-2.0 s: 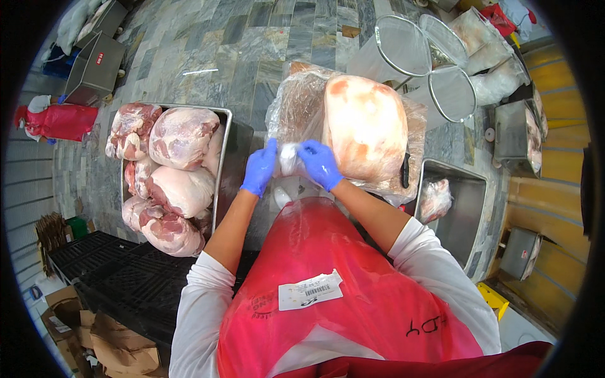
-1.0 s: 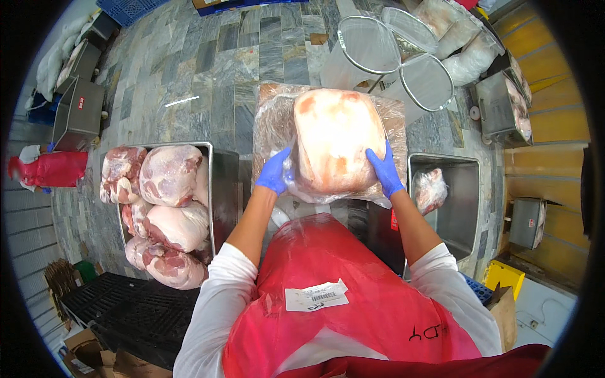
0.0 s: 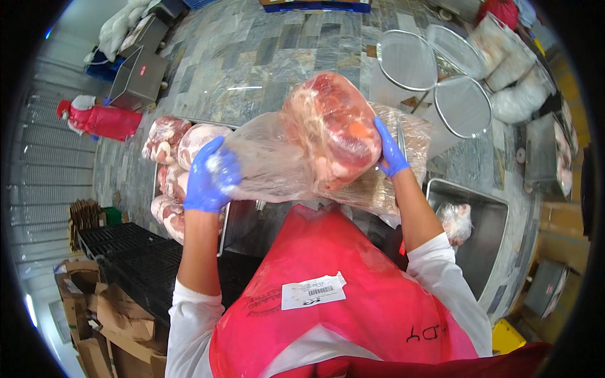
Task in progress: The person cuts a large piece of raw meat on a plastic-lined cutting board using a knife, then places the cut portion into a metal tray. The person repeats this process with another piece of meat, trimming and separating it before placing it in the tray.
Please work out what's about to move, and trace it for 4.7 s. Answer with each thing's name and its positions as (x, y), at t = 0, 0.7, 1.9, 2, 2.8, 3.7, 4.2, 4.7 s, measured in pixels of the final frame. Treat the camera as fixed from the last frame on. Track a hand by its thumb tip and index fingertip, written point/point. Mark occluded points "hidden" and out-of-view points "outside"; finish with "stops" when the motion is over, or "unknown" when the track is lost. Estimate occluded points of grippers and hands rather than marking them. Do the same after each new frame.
large piece of raw pork: (336, 130) (351, 131) stops
clear plastic wrap: (260, 163) (244, 166) (268, 179) (269, 180) (289, 169) (296, 153) (301, 154) (305, 149)
left hand: (216, 137)/(211, 156) (171, 170)/(173, 180) (220, 206)/(222, 202) (223, 205)/(225, 201) (309, 165)/(297, 137) (306, 117)/(299, 105) (304, 136)/(290, 118) (307, 154)/(304, 150)
right hand: (376, 121)/(362, 122) (347, 164)/(344, 159) (372, 58)/(378, 58) (367, 55)/(374, 54) (377, 182)/(386, 161) (372, 160)/(373, 159) (373, 165)/(375, 166) (378, 180)/(381, 181)

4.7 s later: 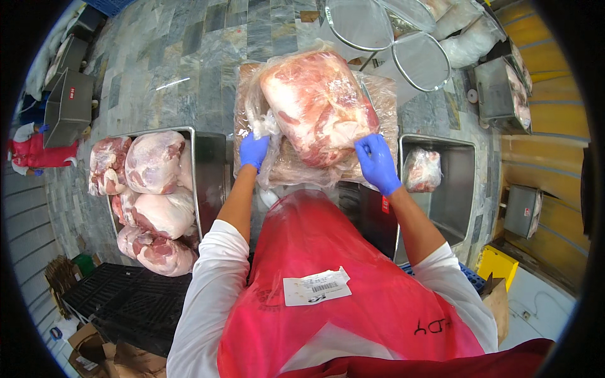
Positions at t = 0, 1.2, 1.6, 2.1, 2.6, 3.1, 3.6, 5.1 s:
large piece of raw pork: (318, 107) (318, 107) (318, 107) (318, 107) (314, 107) (316, 107) (285, 143) (312, 113)
clear plastic wrap: (264, 130) (260, 144) (258, 132) (254, 116) (257, 119) (269, 129) (248, 185) (173, 195)
left hand: (268, 136)/(262, 132) (271, 183)/(245, 173) (262, 151)/(262, 152) (263, 129)/(233, 125) (269, 121)/(266, 116) (270, 118)/(279, 116) (242, 168)/(249, 160) (129, 207)/(128, 192)
right hand: (359, 148)/(362, 149) (358, 189)/(362, 188) (341, 195)/(344, 188) (360, 183)/(366, 174) (348, 145)/(372, 115) (352, 130)/(370, 105) (333, 131)/(345, 121) (345, 110)/(358, 93)

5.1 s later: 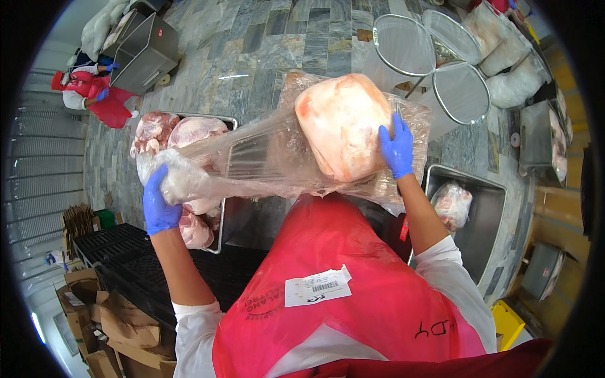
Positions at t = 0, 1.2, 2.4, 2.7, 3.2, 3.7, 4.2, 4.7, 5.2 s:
clear plastic wrap: (203, 170) (290, 148) (292, 146) (303, 150) (289, 138) (289, 147) (289, 147) (289, 147) (304, 138)
left hand: (163, 169)/(166, 158) (288, 163)/(268, 146) (307, 132)/(308, 126) (270, 134)/(275, 143) (302, 139)/(302, 134) (283, 154)/(278, 144) (281, 178)/(276, 176) (272, 175)/(260, 158) (324, 158)/(302, 133)

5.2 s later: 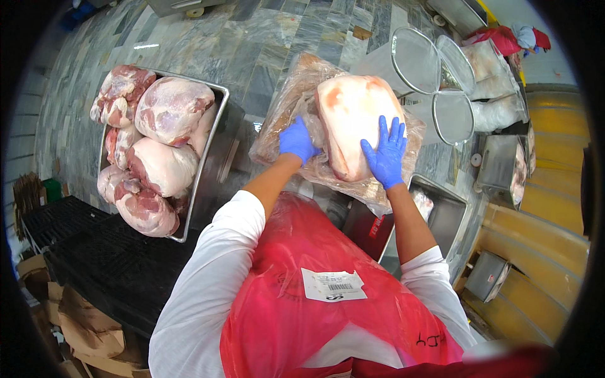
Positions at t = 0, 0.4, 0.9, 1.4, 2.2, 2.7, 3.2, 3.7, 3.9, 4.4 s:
large piece of raw pork: (359, 125) (358, 124) (356, 125) (354, 140) (371, 117) (388, 138) (375, 141) stops
clear plastic wrap: (307, 128) (310, 132) (314, 147) (315, 156) (288, 150) (283, 165) (306, 174) (291, 189) (283, 182) (276, 187)
left hand: (320, 151)/(300, 120) (320, 134)/(316, 124) (318, 127)/(328, 126) (320, 158)/(315, 147) (217, 161)/(213, 144) (204, 151)/(203, 132) (248, 149)/(252, 134) (257, 171)/(258, 150) (232, 170)/(234, 150) (233, 194)/(227, 174)

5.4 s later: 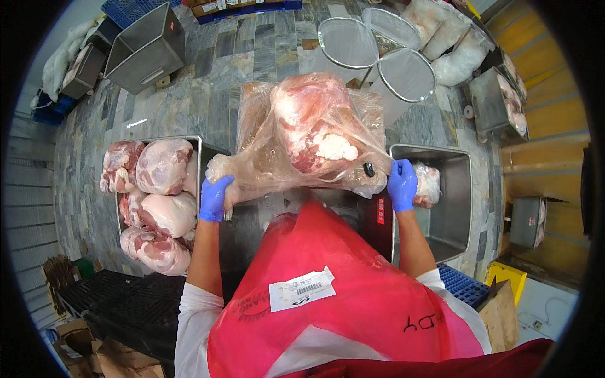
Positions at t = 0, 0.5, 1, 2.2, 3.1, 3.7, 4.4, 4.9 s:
large piece of raw pork: (317, 125) (312, 122) (314, 123) (307, 133) (319, 126) stops
clear plastic wrap: (255, 170) (258, 142) (256, 121) (283, 191) (262, 158) (260, 156) (282, 169) (282, 169)
black-handled knife: (368, 166) hidden hidden hidden hidden (403, 184) (361, 177) (357, 175)
left hand: (231, 176)/(228, 165) (258, 145)/(241, 122) (253, 110)/(252, 110) (277, 179)/(284, 178) (273, 163)/(253, 152) (262, 149)/(246, 146) (300, 108)/(283, 89) (289, 106)/(283, 93)
right hand: (393, 162)/(394, 167) (337, 125)/(332, 113) (332, 116)/(332, 118) (340, 129)/(339, 121) (362, 159)/(370, 158) (401, 210)/(407, 203) (377, 212)/(379, 193) (364, 214)/(368, 194)

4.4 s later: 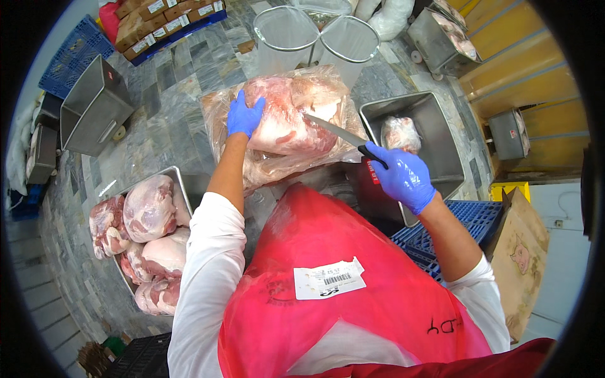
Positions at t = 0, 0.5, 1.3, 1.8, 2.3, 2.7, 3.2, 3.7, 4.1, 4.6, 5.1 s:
black-handled knife: (348, 138) (340, 141) (353, 139) (349, 137) (340, 141) (363, 139) (346, 147) (351, 137) (339, 146) (349, 145) (337, 140)
left hand: (262, 102)/(239, 91) (252, 104)/(241, 94) (247, 100)/(239, 93) (246, 105)/(236, 97) (241, 103)/(232, 97) (243, 103)/(234, 96) (244, 107)/(233, 100) (243, 110)/(232, 103) stops
right hand: (376, 163)/(371, 146) (362, 174)/(358, 154) (380, 166)/(374, 148) (372, 163)/(367, 147) (363, 171)/(361, 153) (391, 165)/(385, 149) (366, 176)/(364, 160) (373, 163)/(370, 146) (352, 174)/(355, 157) (372, 175)/(371, 159) (361, 171)/(359, 156)

